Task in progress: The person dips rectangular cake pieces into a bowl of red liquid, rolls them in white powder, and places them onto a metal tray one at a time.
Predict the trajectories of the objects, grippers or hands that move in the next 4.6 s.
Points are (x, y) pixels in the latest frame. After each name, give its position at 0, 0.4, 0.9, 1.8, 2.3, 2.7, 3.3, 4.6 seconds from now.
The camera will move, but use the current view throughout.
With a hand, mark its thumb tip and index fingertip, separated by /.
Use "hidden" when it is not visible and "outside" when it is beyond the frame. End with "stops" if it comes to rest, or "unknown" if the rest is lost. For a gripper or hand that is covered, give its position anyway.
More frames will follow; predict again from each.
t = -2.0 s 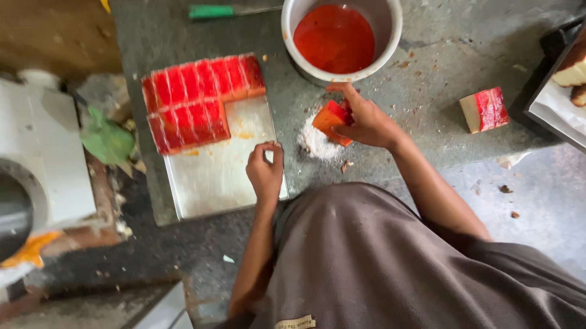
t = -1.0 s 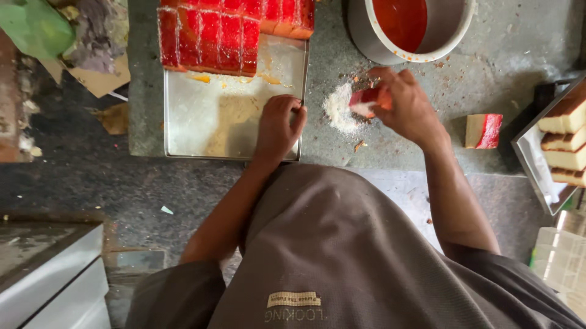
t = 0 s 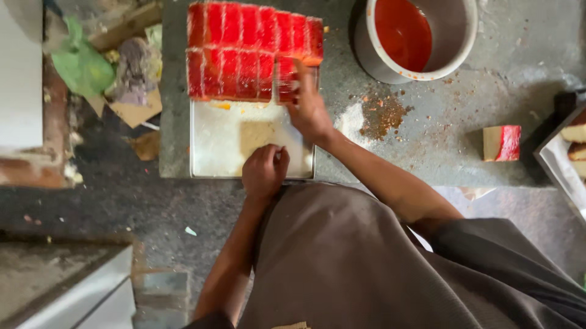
red-topped cake piece: (496, 143) (496, 143) (503, 143) (505, 75) (409, 72) (399, 72) (402, 75) (419, 62)
round metal bowl: (417, 30) (417, 30) (417, 30) (444, 39) (460, 37) (464, 38) (461, 38) (455, 37)
left hand: (285, 150)/(280, 154) (293, 142)/(287, 146) (365, 77)/(345, 70) (388, 70)/(384, 58) (402, 74)/(394, 62) (406, 75)/(397, 59) (403, 77)/(398, 62) (401, 80)/(394, 67)
right hand: (290, 103)/(301, 56) (391, 115)/(393, 100) (494, 144)/(511, 128) (493, 90)/(509, 63) (401, 84)/(400, 54) (393, 85)/(399, 59) (419, 46)/(431, 37) (413, 76)/(432, 42)

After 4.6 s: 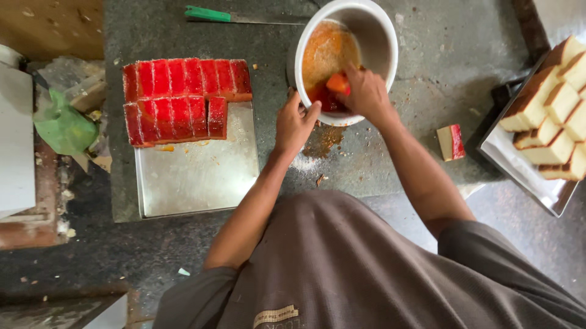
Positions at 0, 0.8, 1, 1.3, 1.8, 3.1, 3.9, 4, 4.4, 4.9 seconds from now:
red-topped cake piece: (338, 84) (338, 75) (340, 65) (347, 62) (340, 91) (345, 55) (306, 137) (318, 133) (300, 148) (261, 112)
round metal bowl: (345, 62) (344, 58) (337, 56) (340, 57) (351, 58) (342, 44) stops
left hand: (318, 103)/(312, 93) (318, 103)/(312, 95) (316, 99)/(309, 92) (316, 99)/(310, 88) (319, 101)/(311, 92) (259, 126)/(258, 136) (249, 154)/(246, 165) stops
right hand: (337, 96)/(346, 65) (339, 85)/(346, 65) (343, 63)/(344, 54) (341, 62)/(341, 41) (355, 92)/(344, 78) (346, 70)/(362, 22) (306, 157)/(318, 106) (314, 150)/(331, 99) (324, 145)/(295, 112) (271, 120)/(280, 80)

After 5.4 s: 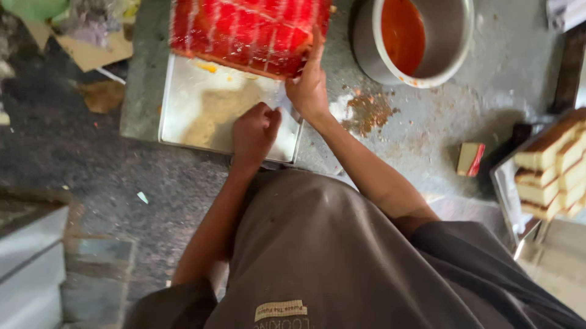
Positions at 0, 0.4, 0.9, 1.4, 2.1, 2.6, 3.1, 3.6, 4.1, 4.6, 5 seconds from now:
red-topped cake piece: (471, 159) (471, 159) (466, 154) (491, 89) (402, 82) (399, 75) (415, 63) (402, 76) (392, 75) (395, 71) (398, 72)
round metal bowl: (414, 35) (414, 35) (414, 35) (423, 36) (442, 64) (441, 62) (442, 59) (441, 59) (439, 59) (432, 49) (430, 58)
left hand: (279, 109)/(271, 117) (289, 104)/(279, 114) (389, 68)/(369, 65) (385, 70)/(374, 54) (406, 84)/(397, 68) (404, 83)/(394, 68) (409, 84)/(402, 64) (406, 83)/(399, 61) (405, 83)/(398, 60) (397, 85)/(385, 72) (391, 86)/(382, 65)
right hand: (295, 72)/(329, 25) (463, 123)/(469, 118) (463, 162)/(478, 157) (474, 99)/(498, 75) (406, 94)/(411, 70) (387, 83)/(403, 70) (432, 52)/(428, 63) (416, 62)/(423, 65) (390, 72)/(410, 74) (390, 72)/(412, 72) (395, 71)/(410, 82)

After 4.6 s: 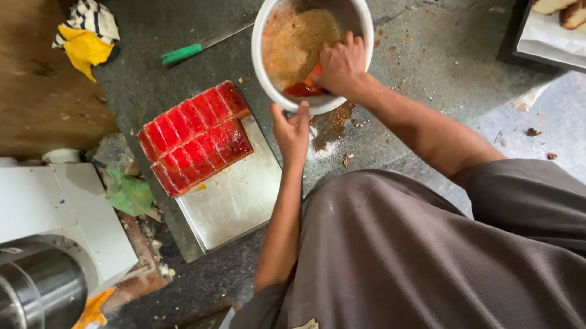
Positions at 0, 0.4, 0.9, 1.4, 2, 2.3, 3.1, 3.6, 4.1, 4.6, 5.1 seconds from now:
red-topped cake piece: (314, 77) (314, 78) (318, 75) (304, 79) (309, 76) (302, 77) (300, 71) (299, 64) (306, 58) (319, 60) (322, 59)
round metal bowl: (312, 48) (321, 51) (331, 52) (297, 61) (314, 54) (297, 58) (307, 50) (293, 53) (305, 51) (304, 47) (294, 46)
left hand: (304, 103)/(292, 100) (303, 106)/(288, 95) (312, 104)/(294, 89) (295, 113)/(284, 105) (301, 109)/(290, 99) (298, 113)/(288, 106) (309, 103)/(296, 93) (302, 103)/(290, 91) (307, 105)/(299, 96) (309, 103)/(298, 89) (304, 102)/(297, 94)
right hand: (313, 79)/(333, 59) (312, 79)/(336, 69) (317, 80)/(340, 58) (307, 79)/(320, 60) (308, 79)/(326, 49) (303, 83)/(313, 44) (299, 75)/(305, 26) (302, 70)/(302, 23) (311, 64)/(313, 44) (323, 78)/(315, 66) (337, 66)/(318, 47)

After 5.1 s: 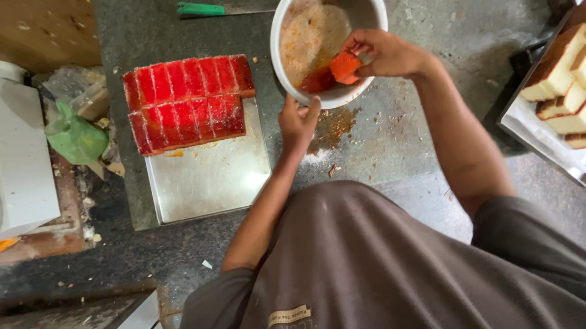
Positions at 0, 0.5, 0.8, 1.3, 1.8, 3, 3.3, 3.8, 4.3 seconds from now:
red-topped cake piece: (345, 67) (341, 44) (358, 25) (354, 29) (371, 30) (349, 105) (368, 87) (356, 100) (343, 112)
round metal bowl: (329, 44) (327, 43) (326, 40) (341, 37) (343, 33) (354, 3) stops
left hand: (317, 100)/(311, 90) (315, 98)/(307, 88) (315, 97)/(305, 87) (321, 99)/(310, 87) (318, 94)/(309, 83) (215, 163)/(213, 172) stops
right hand: (357, 77)/(345, 55) (347, 47)/(348, 23) (351, 41)/outside (347, 50)/(343, 1) (353, 41)/(348, 10) (322, 130)/(327, 86) (338, 115)/(322, 76) (329, 121)/(323, 92) (323, 131)/(326, 87)

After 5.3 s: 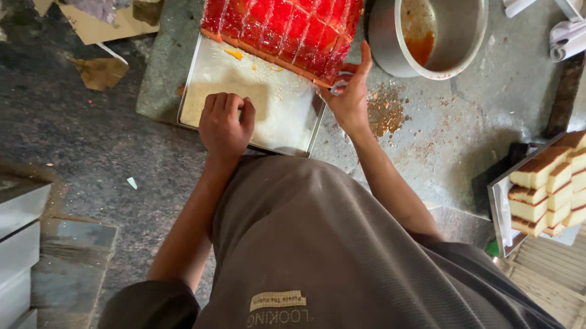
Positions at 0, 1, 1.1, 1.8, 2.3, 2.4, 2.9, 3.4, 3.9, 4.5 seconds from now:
red-topped cake piece: (336, 64) (344, 51) stops
round metal bowl: (428, 29) (428, 29) (428, 29) (428, 29) (428, 29) (428, 29) (428, 29) (356, 24) (300, 45) (154, 233)
metal tray of red cakes: (267, 69) (312, 89) (314, 85) (447, 107) (471, 190) (462, 183) (478, 143) (493, 126) stops
left hand: (247, 98)/(241, 108) (229, 112)/(220, 120) (221, 91)/(220, 105) (346, 119)/(329, 120) (449, 168)/(424, 169) (440, 162)/(418, 163) (436, 145)/(428, 136) (395, 32)/(372, 12) (294, 83)/(289, 79) (134, 297)/(125, 285)
right hand: (320, 86)/(367, 43) (355, 137)/(362, 139) (363, 131)/(353, 138) (478, 193)/(460, 178) (444, 231)/(433, 226) (441, 224)/(430, 219) (479, 187)/(488, 188) (450, 165)/(450, 155) (312, 132)/(317, 108) (370, 122)/(374, 106)

